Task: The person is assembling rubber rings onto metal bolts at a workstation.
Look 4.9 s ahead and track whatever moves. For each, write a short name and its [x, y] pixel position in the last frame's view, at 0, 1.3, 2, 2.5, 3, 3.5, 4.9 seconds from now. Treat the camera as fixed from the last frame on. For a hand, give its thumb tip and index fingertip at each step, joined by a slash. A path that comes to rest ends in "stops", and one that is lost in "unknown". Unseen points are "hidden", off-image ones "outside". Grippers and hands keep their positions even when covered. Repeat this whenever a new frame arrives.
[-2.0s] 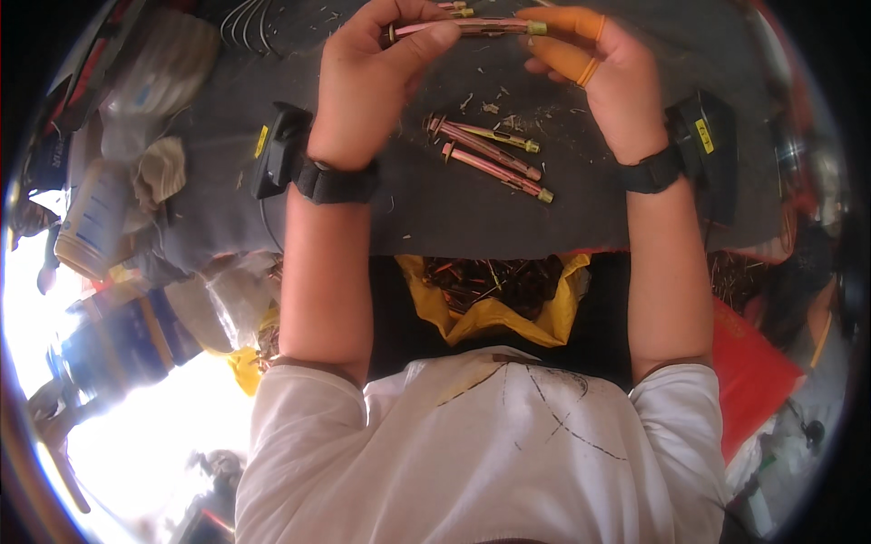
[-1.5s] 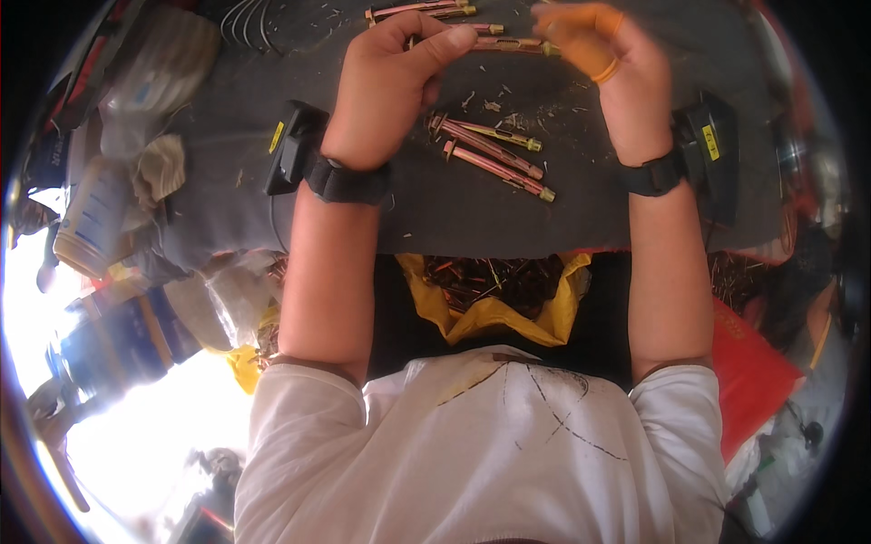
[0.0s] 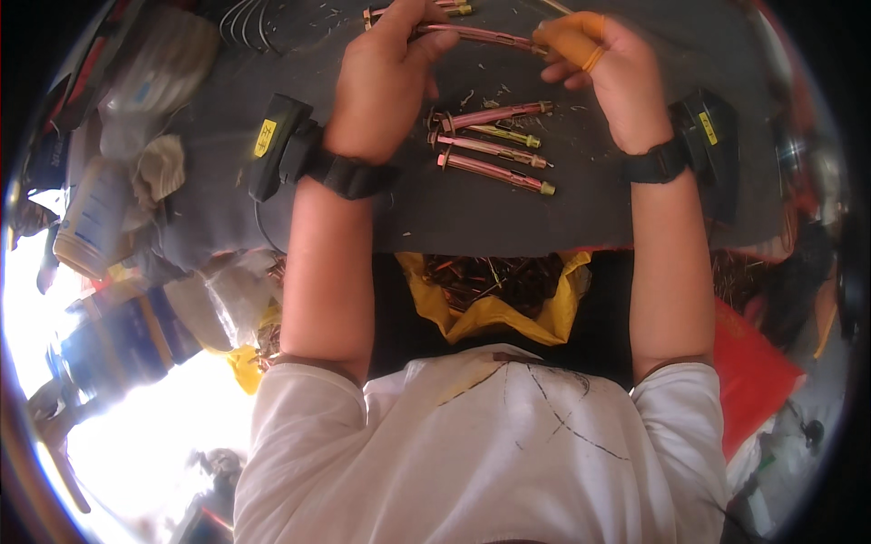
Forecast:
pink expansion bolt: [483, 35] [475, 41] [470, 38] [486, 97] stops
pink-gold expansion bolt: [455, 10] [455, 10] [455, 10] [435, 17] [457, 19] [491, 34] [517, 73]
left hand: [453, 29]/[449, 34] [433, 26]/[440, 30] [423, 22]/[429, 23] [410, 48]/[402, 8] [430, 27]/[420, 28] [453, 24]/[449, 45] [432, 31]/[420, 23]
right hand: [556, 33]/[551, 31] [527, 12]/[550, 5] [533, 41]/[527, 36] [532, 55]/[533, 40] [550, 30]/[544, 21] [546, 50]/[549, 28] [545, 49]/[545, 36]

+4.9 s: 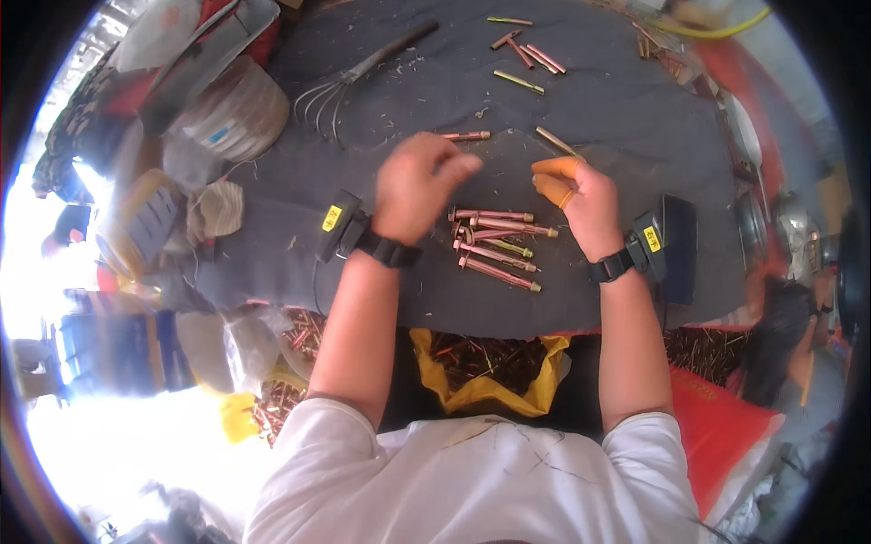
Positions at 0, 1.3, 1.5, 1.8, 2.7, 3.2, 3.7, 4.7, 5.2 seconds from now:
pink expansion bolt: [463, 136] [505, 165] [504, 167] [504, 166] [503, 168] [490, 177] [497, 189] [488, 187] [488, 187]
copper-colored metal sleeve: [558, 141] [558, 141] [558, 141] [558, 141] [558, 141] [558, 141] [548, 148] [583, 144] [561, 138]
yellow-gold metal sleeve: [519, 82] [519, 82] [519, 82] [519, 82] [519, 82] [519, 82] [519, 82] [519, 105] [503, 148]
left hand: [461, 163]/[453, 154] [473, 169]/[476, 172] [473, 170]/[476, 172] [469, 170]/[474, 170] [471, 170]/[474, 170] [467, 180]/[467, 151] [469, 188]/[469, 173] [492, 106]/[494, 96] [473, 158]/[476, 153]
right hand: [539, 181]/[540, 170] [548, 163]/[547, 150] [545, 173]/[542, 161] [547, 170]/[544, 157] [542, 162]/[537, 161] [535, 173]/[537, 168] [552, 163]/[559, 146] [572, 128]/[572, 126] [579, 124]/[563, 127]

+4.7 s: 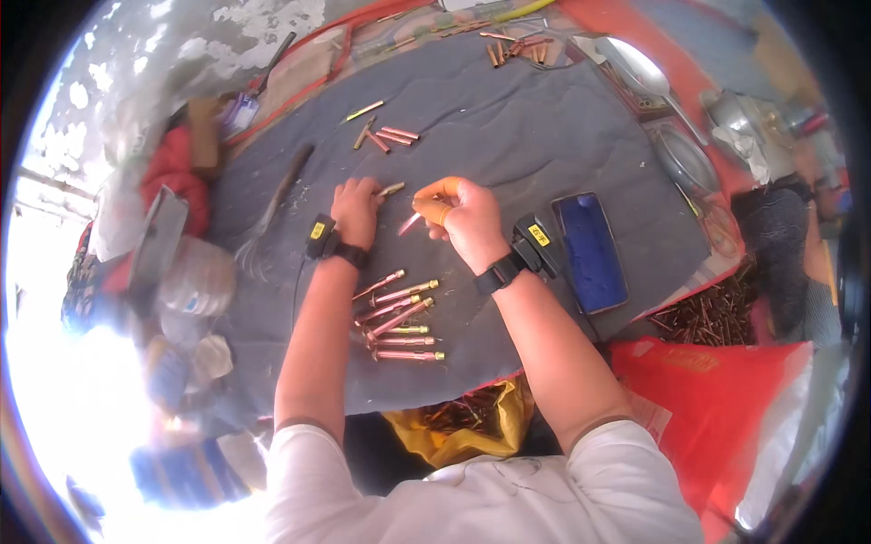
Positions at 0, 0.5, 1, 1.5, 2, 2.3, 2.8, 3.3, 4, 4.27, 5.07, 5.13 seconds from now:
pink expansion bolt: [380, 284] [380, 284] [380, 284] [380, 284] [380, 284] [380, 284] [379, 283] [354, 257] [350, 257] [349, 255] [369, 267] [367, 266]
copper-colored metal sleeve: [411, 222] [387, 229] [367, 253] [367, 244] [376, 244] [378, 247] [398, 233] [411, 224] [396, 227] [401, 220] stops
yellow-gold metal sleeve: [391, 190] [370, 251] [362, 270] [353, 260] [354, 257] [369, 249] [341, 244] stops
left hand: [377, 199]/[375, 189] [357, 264]/[363, 257] [366, 269]/[366, 259] [355, 265]/[353, 253] [353, 266]/[347, 252] [353, 263]/[354, 257] [366, 292]/[360, 274] [341, 267]/[345, 264] [343, 263]/[343, 260] [338, 261]/[348, 266] [356, 266]/[364, 269] [356, 266]/[363, 269]
right hand: [415, 202]/[420, 197] [420, 194]/[415, 201] [402, 221]/[394, 219] [401, 219]/[394, 213] [406, 221]/[398, 207] [405, 223]/[397, 209] [421, 209]/[414, 196] [431, 208]/[427, 192] [417, 213]/[413, 207] [417, 218]/[415, 204] [393, 252]/[394, 243] [390, 252]/[390, 240]

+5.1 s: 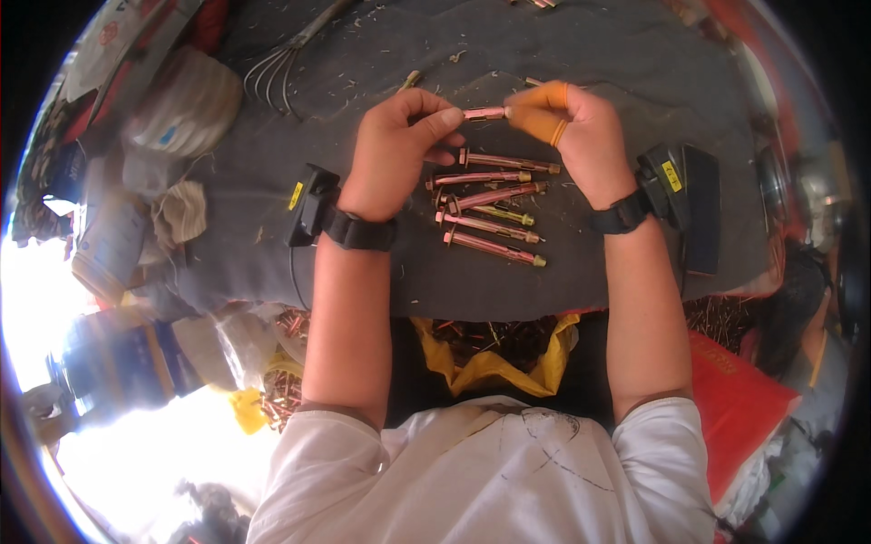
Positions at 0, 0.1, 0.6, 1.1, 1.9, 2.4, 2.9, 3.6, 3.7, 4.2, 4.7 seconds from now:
pink expansion bolt: [476, 114] [476, 111] [480, 110] [476, 111] [477, 114] [474, 140] [470, 109] hidden hidden hidden hidden
right hand: [516, 108]/[515, 98] [517, 106]/[515, 93] [516, 110]/[511, 84] [517, 103]/[511, 96] [514, 104]/[511, 98] [527, 108]/[524, 104] [526, 101]/[517, 105] [562, 92]/[547, 81] [564, 97]/[550, 84] [560, 100]/[548, 81] [555, 102]/[542, 86]

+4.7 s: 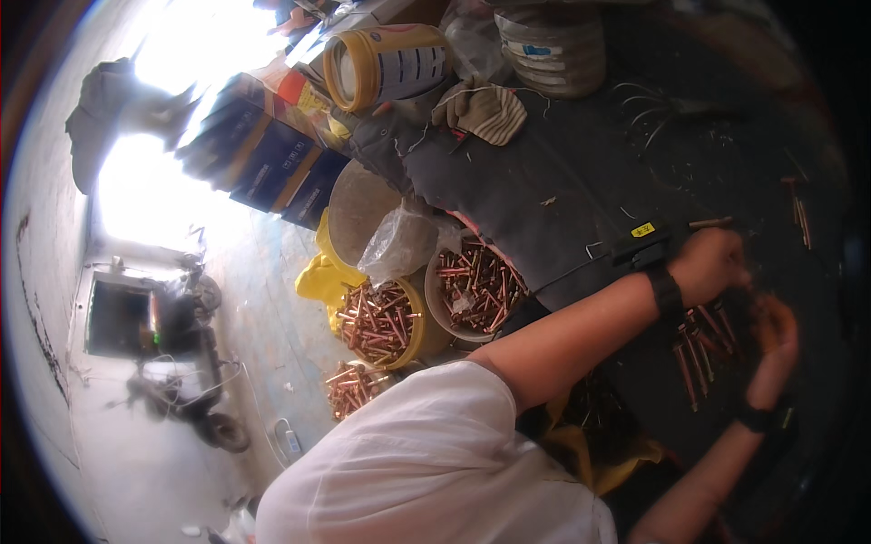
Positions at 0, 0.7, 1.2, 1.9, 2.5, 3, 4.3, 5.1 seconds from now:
pink expansion bolt: hidden [761, 295] [763, 302] [757, 316] [758, 309] [764, 296] [779, 315] [774, 317]
left hand: [744, 282]/[737, 271] [741, 271]/[732, 271] [740, 270]/[731, 271] [725, 297]/[729, 284] [752, 306]/[748, 291] [751, 280]/[745, 270] [725, 239]/[718, 248] [723, 229]/[717, 235]
right hand: [772, 316]/[772, 297] [763, 306]/[758, 297] [763, 305]/[761, 295] [735, 347]/[744, 336] [781, 316]/[777, 307] [778, 321]/[772, 312] [751, 295]/[753, 289] [747, 299]/[753, 285]

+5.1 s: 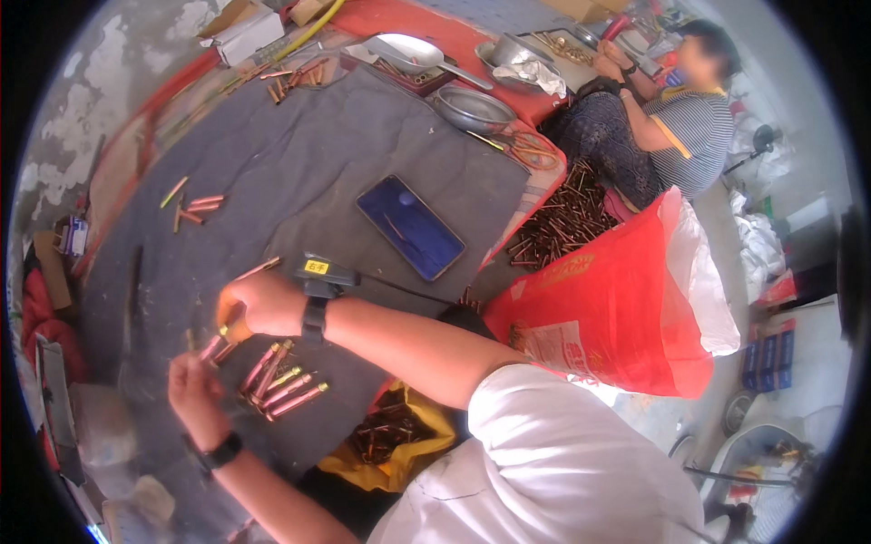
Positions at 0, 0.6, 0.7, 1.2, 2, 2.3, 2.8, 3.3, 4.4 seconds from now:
pink expansion bolt: [260, 367] [260, 367] [260, 367] [260, 367] [260, 367] [260, 367] [262, 361] [223, 337] [222, 328]
left hand: [190, 356]/[198, 356] [192, 354]/[201, 353] [190, 354]/[200, 353] [200, 349]/[209, 347] [233, 353]/[227, 347] [243, 369]/[230, 351] [258, 376]/[246, 366] [217, 346]/[216, 345] unknown
right hand: [233, 334]/[227, 320] [232, 339]/[230, 320] [224, 341]/[227, 319] [238, 331]/[231, 315] [250, 280]/[241, 276] [246, 289]/[243, 282] [250, 289]/[244, 284] [231, 290]/[231, 297] [241, 313]/[231, 298]

